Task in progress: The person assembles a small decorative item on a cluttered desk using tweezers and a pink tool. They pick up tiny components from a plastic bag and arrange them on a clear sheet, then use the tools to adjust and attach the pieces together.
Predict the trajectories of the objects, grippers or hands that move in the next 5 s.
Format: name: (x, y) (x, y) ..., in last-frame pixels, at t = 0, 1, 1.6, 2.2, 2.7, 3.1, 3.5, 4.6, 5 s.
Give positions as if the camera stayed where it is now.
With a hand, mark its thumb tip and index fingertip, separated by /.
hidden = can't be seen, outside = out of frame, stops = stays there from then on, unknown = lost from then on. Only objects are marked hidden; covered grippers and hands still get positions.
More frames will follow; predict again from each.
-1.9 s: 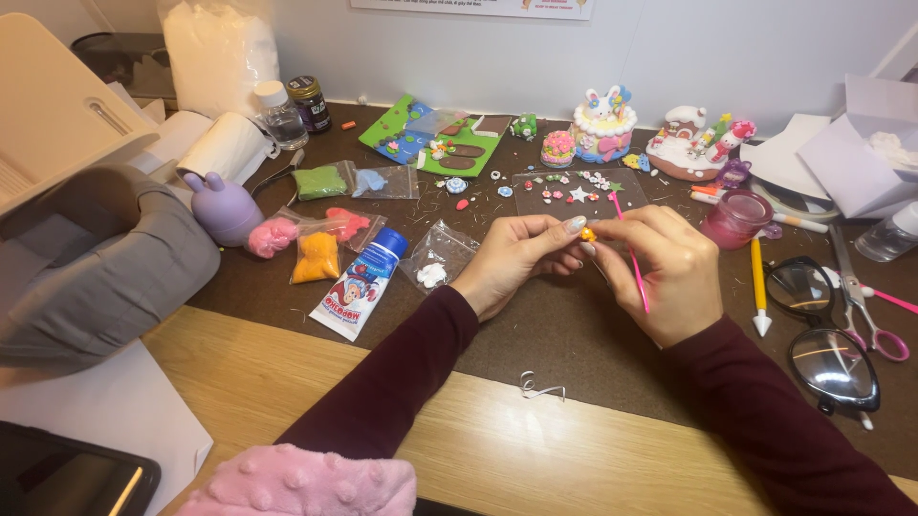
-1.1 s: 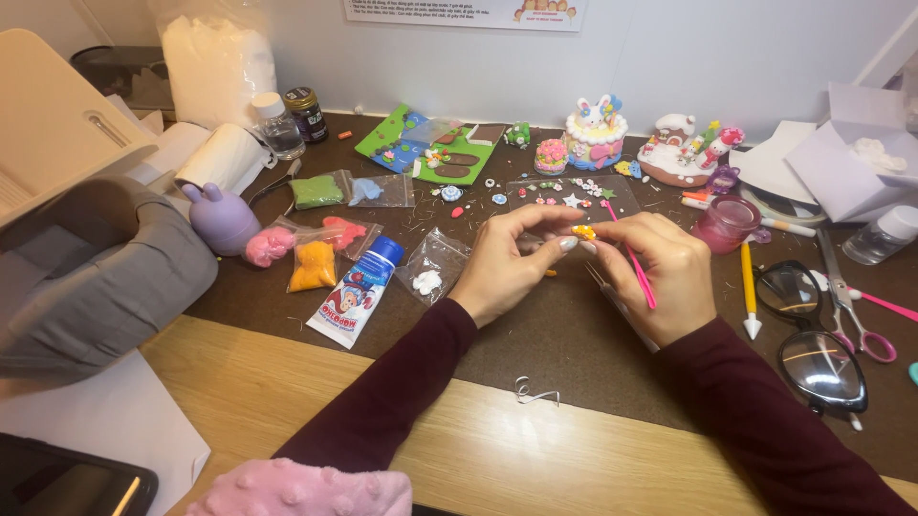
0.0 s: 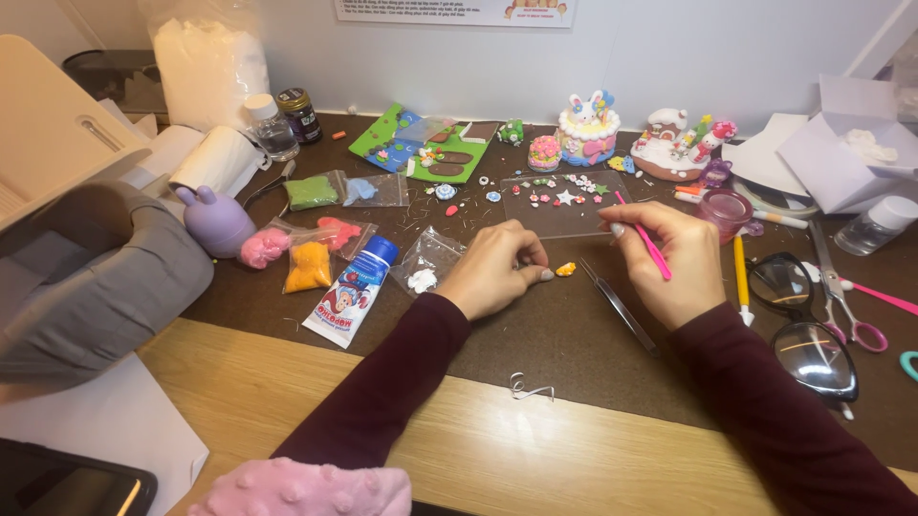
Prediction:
orange clay ornament with white dots: (565, 268) (565, 268) (565, 268) (565, 268) (554, 257) (521, 216) (524, 218) (524, 218) (533, 213)
pink sculpting tool: (647, 241) hidden (643, 310) stops
metal tweezers: (618, 304) (618, 304) (618, 304) (618, 304) (618, 304) (618, 304) (618, 304) (612, 305) (613, 273)
left hand: (543, 274)/(543, 266) (422, 182)/(426, 202) (545, 268)/(554, 296) (510, 249)/(511, 245) (499, 244)/(500, 235) (495, 234)/(499, 227) (487, 220)/(493, 222) (525, 243)/(512, 223) (528, 222)/(526, 216)
right hand: (619, 227)/(602, 215) (582, 255)/(582, 237) (542, 279)/(535, 270) (601, 251)/(598, 237) (570, 264)/(566, 256) (539, 220)/(532, 212) (566, 198)/(554, 188) (602, 285)/(613, 296) (592, 254)/(587, 241)

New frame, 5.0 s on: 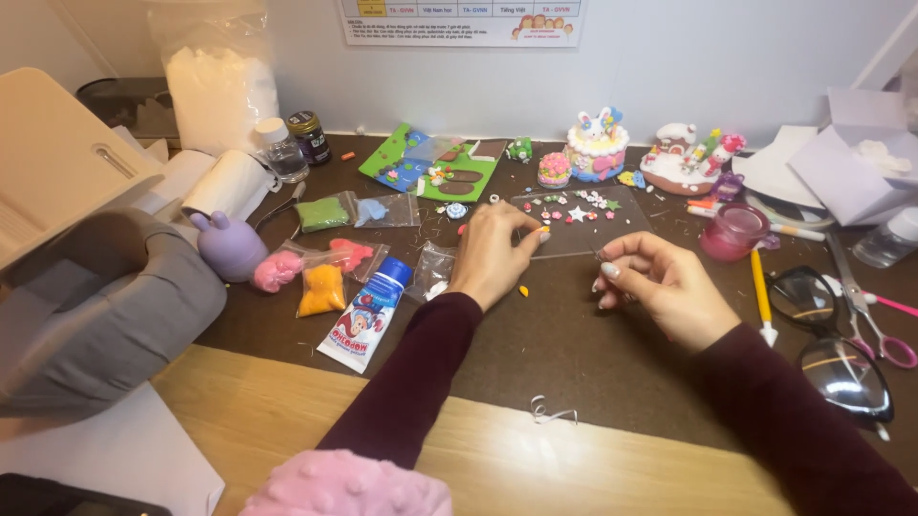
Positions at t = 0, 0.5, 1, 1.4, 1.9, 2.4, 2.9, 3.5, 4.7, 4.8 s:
orange clay ornament with white dots: (545, 229) (593, 222) (595, 225) (594, 226) (593, 226) (594, 227) (593, 227) (585, 234) (587, 250) (587, 250)
metal tweezers: (633, 291) (634, 267) (632, 270) (632, 270) (634, 271) (633, 272) (635, 271) (648, 285) (642, 291) (642, 291)
left hand: (540, 238)/(538, 232) (587, 229)/(593, 211) (585, 227)/(595, 212) (582, 229)/(593, 214) (582, 225)/(595, 213) (583, 228)/(596, 214) (580, 228)/(595, 215) (570, 227)/(593, 231) (575, 243)/(601, 244) (575, 244)/(602, 245)
right hand: (607, 270)/(602, 256) (622, 247)/(611, 228) (618, 246)/(601, 228) (616, 248)/(600, 226) (622, 248)/(603, 228) (617, 249)/(604, 228) (623, 249)/(606, 227) (623, 258)/(605, 244) (620, 264)/(593, 261) (620, 264)/(597, 263)

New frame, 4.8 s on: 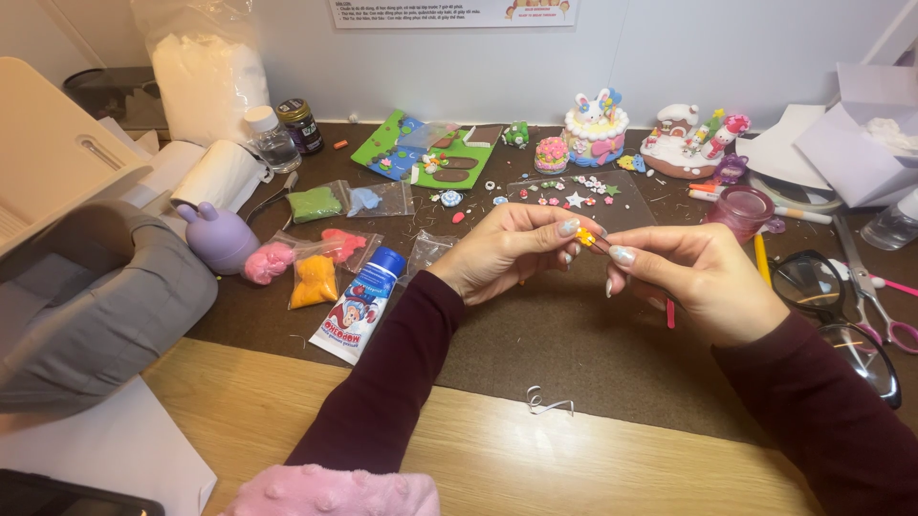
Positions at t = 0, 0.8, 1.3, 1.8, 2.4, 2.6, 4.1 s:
left hand: (574, 230)/(602, 231) (573, 230)/(602, 231) (574, 232)/(602, 232) (574, 233)/(603, 234) (573, 234)/(594, 222) stops

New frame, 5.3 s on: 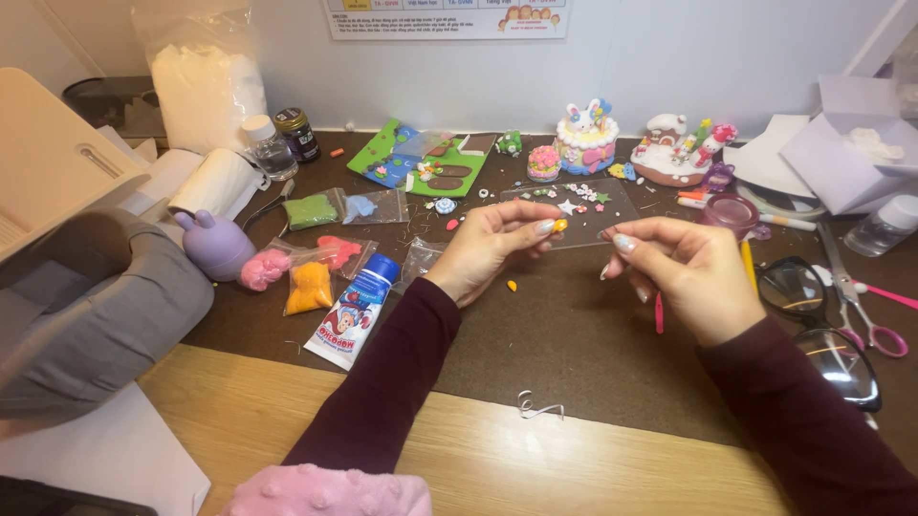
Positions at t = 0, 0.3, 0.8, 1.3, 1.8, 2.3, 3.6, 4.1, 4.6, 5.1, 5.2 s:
orange clay ornament with white dots: (559, 225) (560, 229) (566, 228) (572, 235) (569, 238) (571, 238) (578, 230) (577, 227) (583, 219) stops
metal tweezers: (644, 277) (641, 274) (635, 269) (631, 275) (628, 279) (626, 282) (631, 276) stops
left hand: (549, 228)/(558, 215) (550, 227)/(558, 217) (558, 220)/(569, 214) (560, 220)/(578, 223) (560, 218)/(579, 226) (562, 220)/(580, 224) (564, 229)/(578, 222) (564, 228)/(577, 221) (573, 228)/(583, 206) (578, 228)/(589, 212) (577, 228)/(588, 212)
right hand: (622, 239)/(606, 238) (616, 247)/(604, 234) (615, 238)/(593, 236) (604, 246)/(586, 243) (602, 251)/(586, 246) (599, 251)/(586, 249) (608, 246)/(602, 237) (611, 246)/(605, 231) (615, 241)/(610, 225) stops

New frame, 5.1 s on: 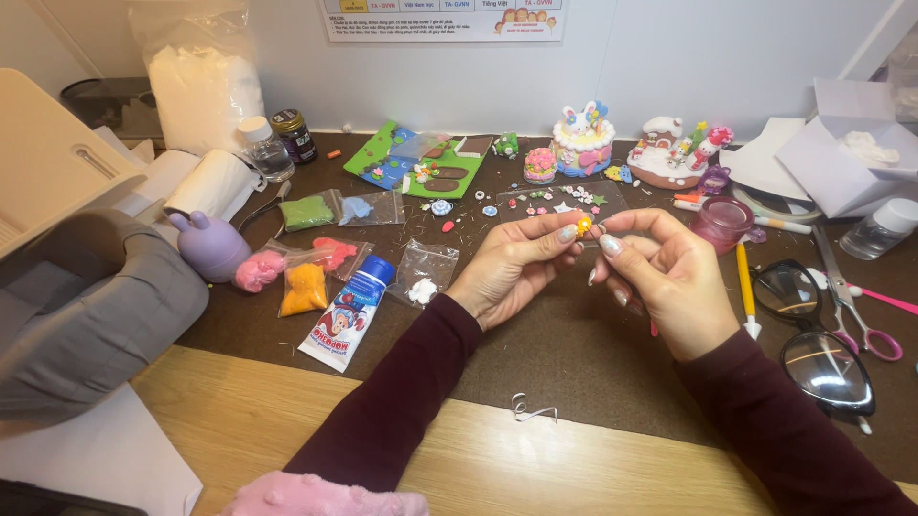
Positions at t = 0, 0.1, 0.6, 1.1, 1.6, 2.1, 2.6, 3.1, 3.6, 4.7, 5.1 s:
orange clay ornament with white dots: (584, 225) (583, 225) (586, 224) (572, 229) (566, 225) (573, 236) (572, 241) (573, 241) (577, 240) (569, 259) (572, 265)
left hand: (573, 231)/(584, 215) (572, 231)/(583, 215) (574, 229)/(588, 218) (561, 218)/(586, 214) (554, 213)/(575, 214) (570, 227)/(592, 227) (572, 229)/(594, 233) (578, 227)/(602, 233) (579, 228)/(601, 232) (572, 246)/(585, 255) (577, 249)/(586, 262)
right hand: (609, 243)/(607, 226) (609, 243)/(607, 226) (611, 243)/(612, 222) (603, 251)/(601, 225) (603, 255)/(597, 228) (601, 251)/(603, 232) (595, 254)/(600, 229) (594, 257)/(603, 229) (594, 253)/(607, 224) (600, 268)/(609, 266) (599, 269)/(610, 271)

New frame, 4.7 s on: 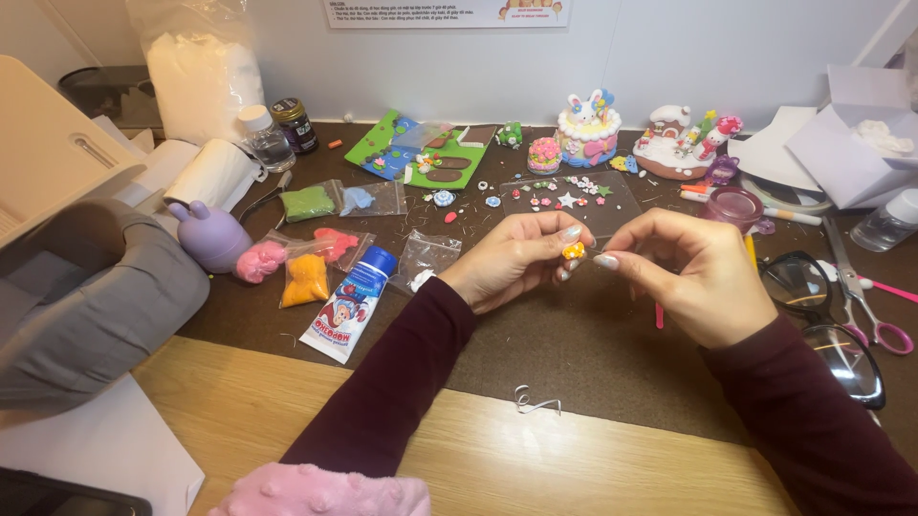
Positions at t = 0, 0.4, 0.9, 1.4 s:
metal tweezers: (643, 255) (644, 256) (642, 260) (659, 236)
left hand: (577, 237)/(589, 247) (581, 240)/(591, 253) (583, 246)/(590, 259) (561, 233)/(573, 231)
right hand: (605, 260)/(614, 259) (604, 261)/(616, 263) (602, 265)/(615, 264) (629, 241)/(641, 241)

